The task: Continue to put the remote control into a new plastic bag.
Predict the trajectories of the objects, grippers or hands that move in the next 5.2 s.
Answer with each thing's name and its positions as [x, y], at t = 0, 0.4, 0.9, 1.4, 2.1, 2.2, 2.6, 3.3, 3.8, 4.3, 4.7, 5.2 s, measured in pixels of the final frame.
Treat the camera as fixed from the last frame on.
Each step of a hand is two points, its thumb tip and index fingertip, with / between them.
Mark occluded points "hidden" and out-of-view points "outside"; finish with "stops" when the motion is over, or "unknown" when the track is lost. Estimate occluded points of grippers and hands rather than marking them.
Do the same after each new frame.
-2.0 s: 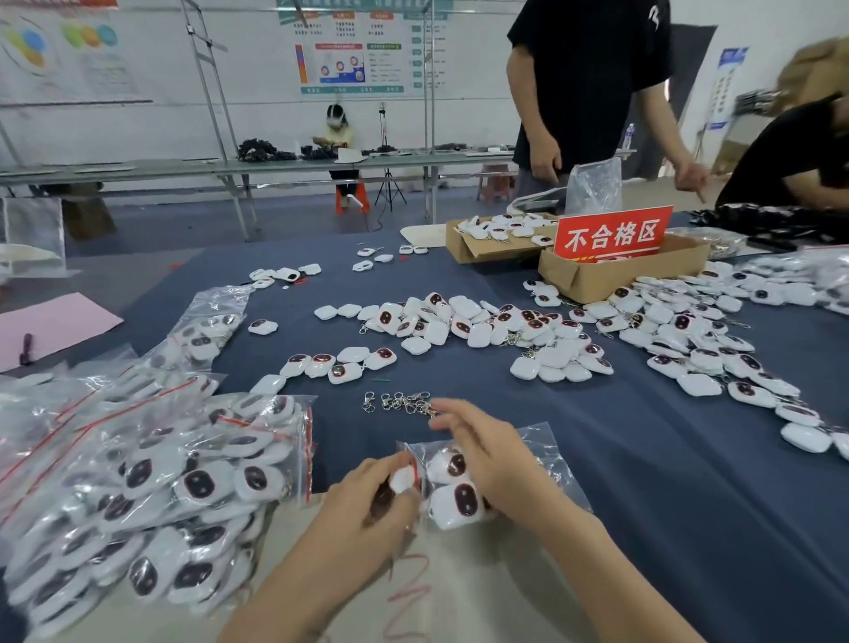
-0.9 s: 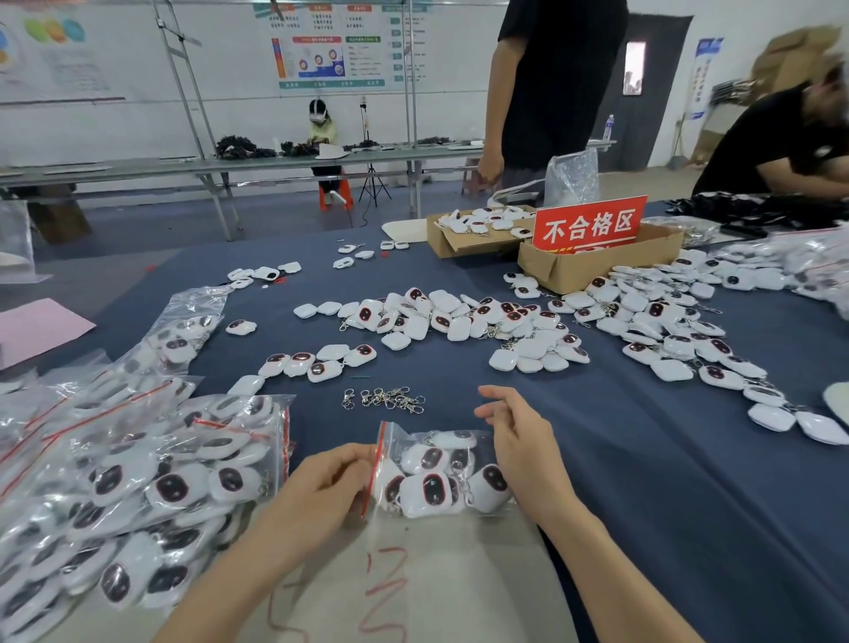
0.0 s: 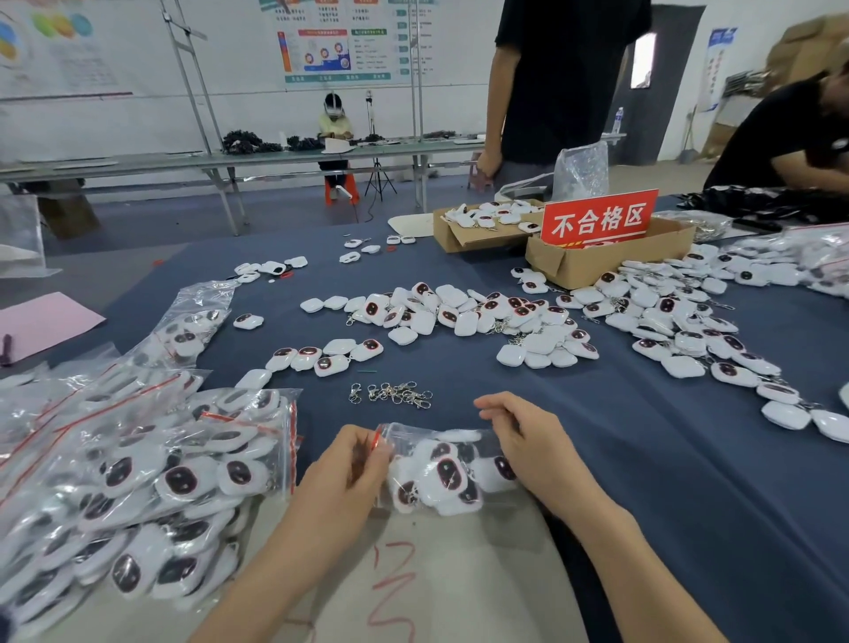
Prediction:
white key fob remote: [511, 355] [511, 355] [511, 355] [494, 364] [466, 366] [462, 366] [456, 359] [427, 356] [433, 361] stops
white key fob remote: [332, 365] [332, 365] [332, 365] [360, 365] [364, 366] [362, 367] [360, 364] [350, 367] stops
left hand: [382, 445]/[384, 458] [381, 442]/[387, 456] [371, 388]/[354, 367] [358, 372]/[349, 370] [358, 373]/[360, 344] [351, 372]/[356, 344] [369, 351]/[374, 334] [431, 362]/[433, 353] [430, 359]/[436, 372] [432, 361]/[444, 359] [439, 372]/[443, 355] [441, 371]/[446, 353]
right hand: [502, 412]/[475, 405] [489, 416]/[466, 414] [497, 366]/[499, 343] [483, 371]/[493, 362] [472, 383]/[453, 341] [470, 381]/[458, 335] [466, 369]/[462, 331] [444, 363]/[433, 353] [441, 362]/[436, 354] [442, 359]/[438, 354] [440, 366]/[438, 352] [441, 373]/[440, 351]

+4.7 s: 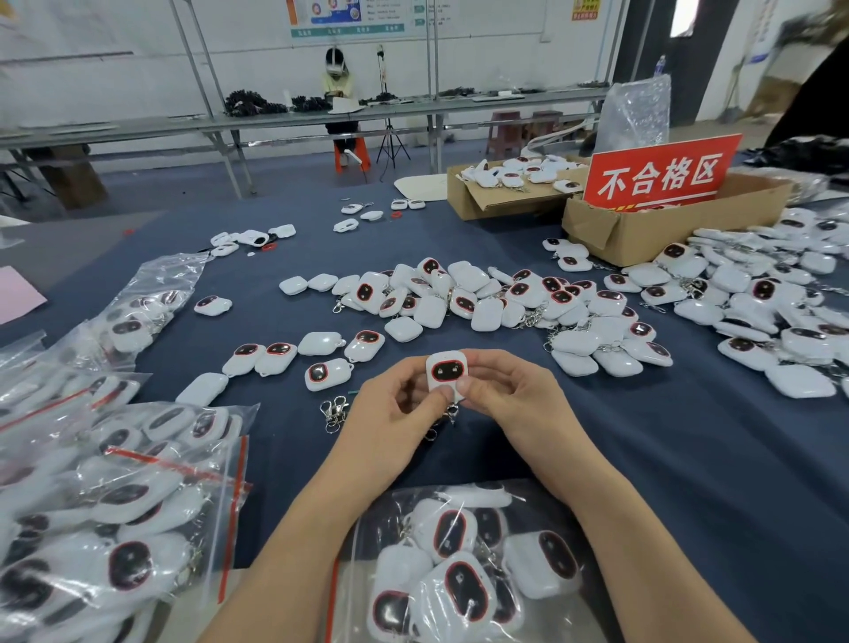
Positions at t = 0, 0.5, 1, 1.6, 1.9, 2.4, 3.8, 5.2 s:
white key fob remote: [447, 374] [448, 374] [450, 374] [459, 370] [449, 379] [453, 391] [444, 363] [348, 529]
left hand: [450, 389]/[456, 363] [453, 386]/[461, 362] [445, 372]/[454, 357] [447, 362]/[458, 358] [440, 371]/[445, 360] [449, 379]/[444, 380] [430, 365]/[429, 358] [340, 549]/[344, 478]
right hand: [452, 380]/[449, 360] [453, 387]/[451, 357] [461, 360]/[449, 351] [466, 365]/[452, 363] [454, 382]/[445, 346] [464, 373]/[442, 366] [457, 367]/[443, 361] [372, 476]/[355, 461]

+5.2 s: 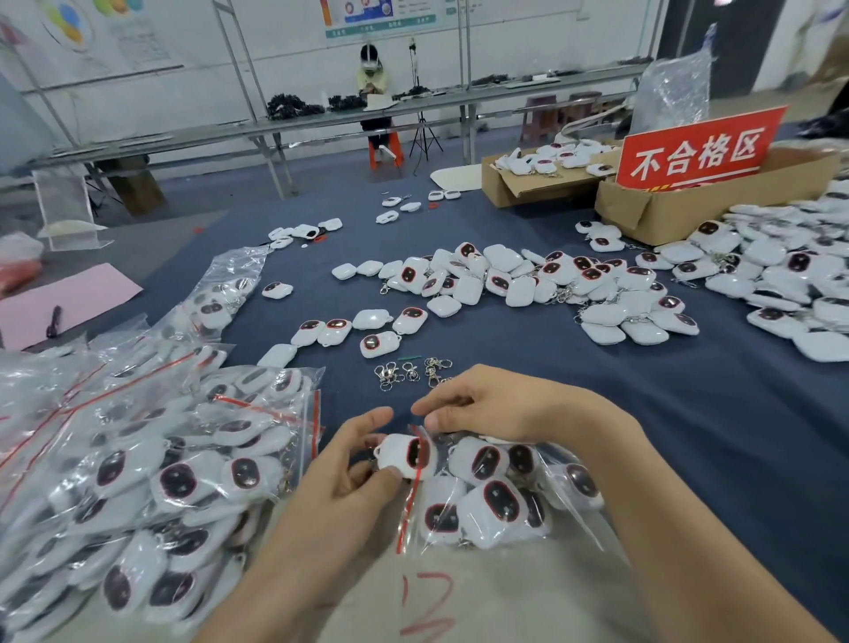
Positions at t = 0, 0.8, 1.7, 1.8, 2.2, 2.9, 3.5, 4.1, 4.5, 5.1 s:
white key fob remote: [604, 333] [604, 333] [556, 333] [536, 330] [460, 348] stops
left hand: [399, 474]/[402, 417] [389, 411]/[432, 433] [386, 334]/[404, 332] [394, 333]/[417, 333] [460, 348]/[465, 331] [459, 345]/[461, 326] [456, 346]/[464, 338] [457, 344]/[465, 337] [459, 345]/[465, 337] [471, 361]/[465, 337]
right hand: [422, 421]/[408, 411] [418, 396]/[399, 396] [559, 344]/[547, 306] [537, 342]/[531, 291] [471, 357]/[470, 298] [471, 350]/[449, 332] [468, 350]/[453, 338] [471, 342]/[455, 330] stops

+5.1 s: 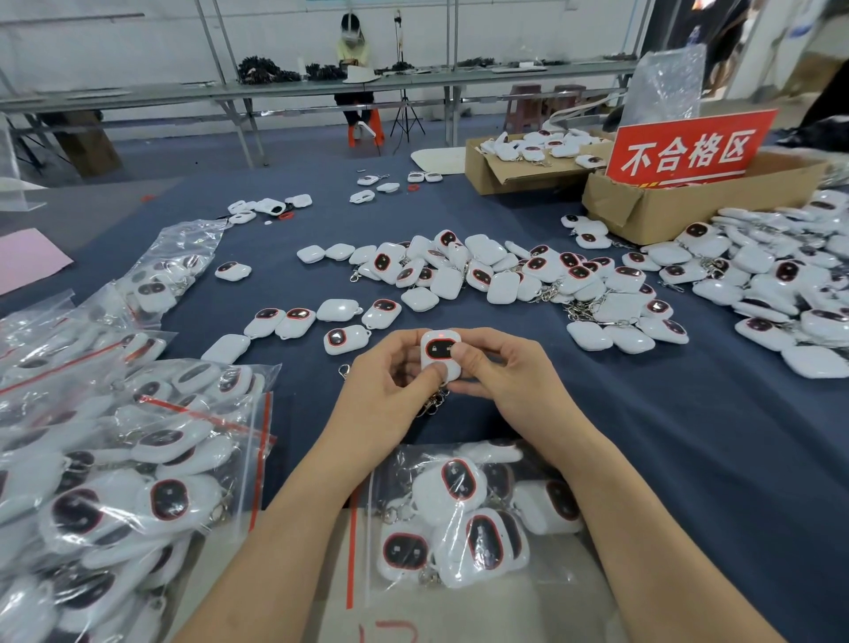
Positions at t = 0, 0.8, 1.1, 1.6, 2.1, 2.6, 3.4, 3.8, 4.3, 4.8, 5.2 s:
white key fob remote: [440, 354] [449, 347] [449, 348] [437, 354] [433, 352] [453, 345] [441, 353] [442, 355] [432, 350] [311, 496] [362, 481]
left hand: [448, 365]/[443, 337] [443, 351]/[446, 345] [446, 351]/[447, 342] [432, 355]/[433, 333] [423, 351]/[428, 327] [443, 349]/[453, 337] [428, 355]/[431, 322] [426, 352]/[432, 338] [428, 346]/[439, 327] [293, 476]/[305, 443] [343, 472]/[335, 453]
right hand: [453, 344]/[436, 332] [455, 344]/[442, 335] [455, 345]/[445, 335] [448, 359]/[438, 329] [446, 354]/[436, 325] [448, 347]/[451, 337] [452, 353]/[463, 337] [452, 357]/[466, 336] [427, 367]/[436, 344] [388, 416]/[414, 433] [375, 424]/[373, 437]

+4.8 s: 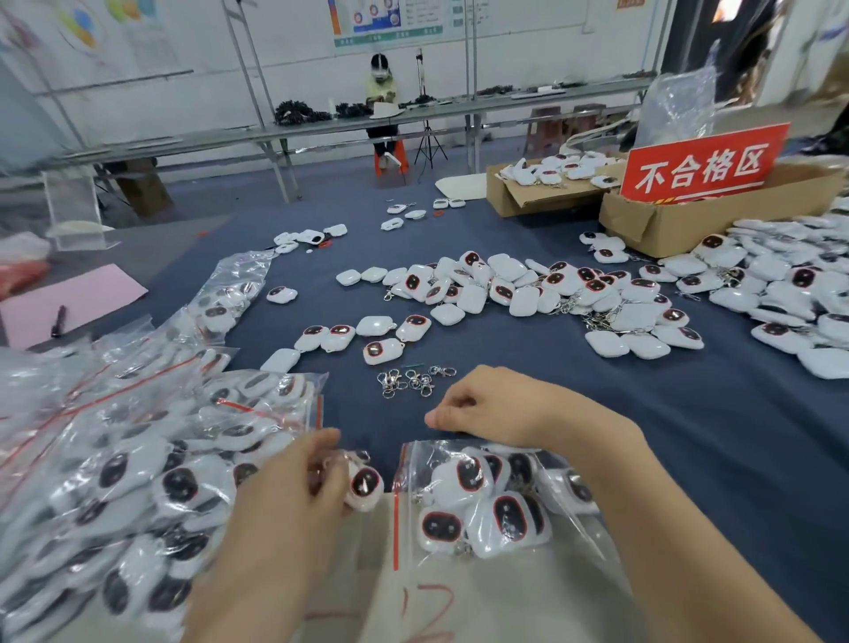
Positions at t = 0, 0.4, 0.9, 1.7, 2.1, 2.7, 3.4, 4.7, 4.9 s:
white key fob remote: [358, 483] [402, 470] hidden hidden hidden hidden hidden hidden hidden
white key fob remote: [606, 343] [606, 343] [606, 343] [596, 342] [590, 342] [484, 352] [462, 363] stops
left hand: [343, 464]/[352, 437] [385, 462]/[378, 445] [420, 437]/[421, 415] [381, 395]/[398, 373] [374, 354]/[392, 341] [456, 349]/[463, 332] [456, 357]/[468, 354] stops
right hand: [422, 414]/[445, 431] [411, 421]/[409, 434] [418, 424]/[395, 414] [549, 345]/[542, 329] [587, 347]/[583, 326] [493, 342]/[490, 334] [470, 351]/[453, 335] [471, 353]/[455, 342] [472, 353]/[454, 343]

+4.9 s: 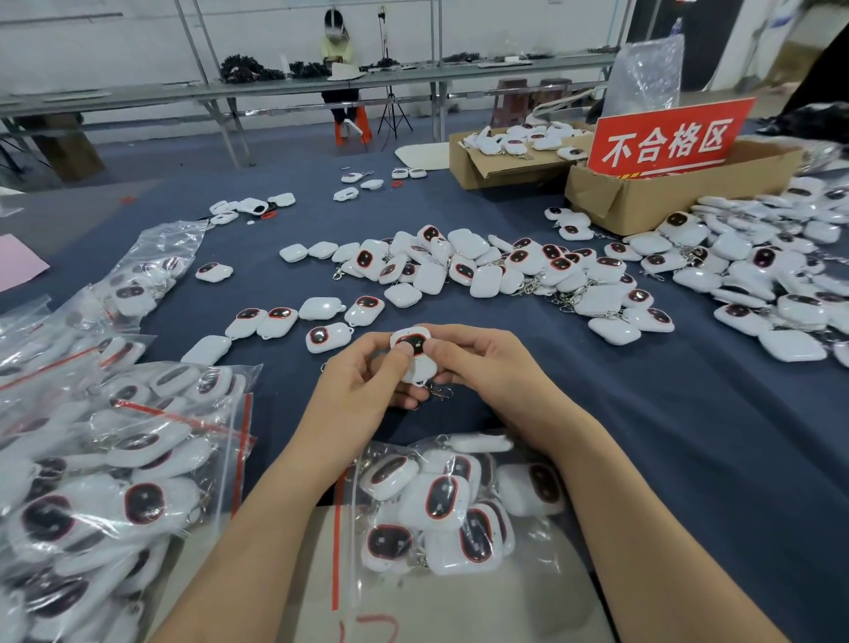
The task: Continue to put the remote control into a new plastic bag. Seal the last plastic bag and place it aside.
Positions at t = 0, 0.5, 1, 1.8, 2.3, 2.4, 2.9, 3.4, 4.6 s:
clear zip bag with red seal: [455, 512] [455, 512] [455, 512] [455, 512] [455, 512] [455, 512] [455, 512] [455, 512] [432, 410]
white key fob remote: [414, 354] [414, 355] [414, 355] [414, 357] [412, 352] [412, 352] [413, 343] [401, 341] hidden
left hand: [405, 343]/[420, 341] [407, 345]/[422, 343] [411, 346]/[422, 346] [409, 347]/[424, 346] [424, 360]/[425, 338] [425, 359]/[425, 337] [419, 353]/[418, 334] [398, 345]/[405, 330] [299, 234]/[366, 192]
right hand: [427, 340]/[407, 329] [427, 342]/[407, 329] [426, 343]/[409, 330] [423, 343]/[409, 337] [425, 341]/[411, 330] [425, 341]/[411, 330] [429, 340]/[415, 327] [423, 339]/[416, 326] [490, 237]/[482, 251]

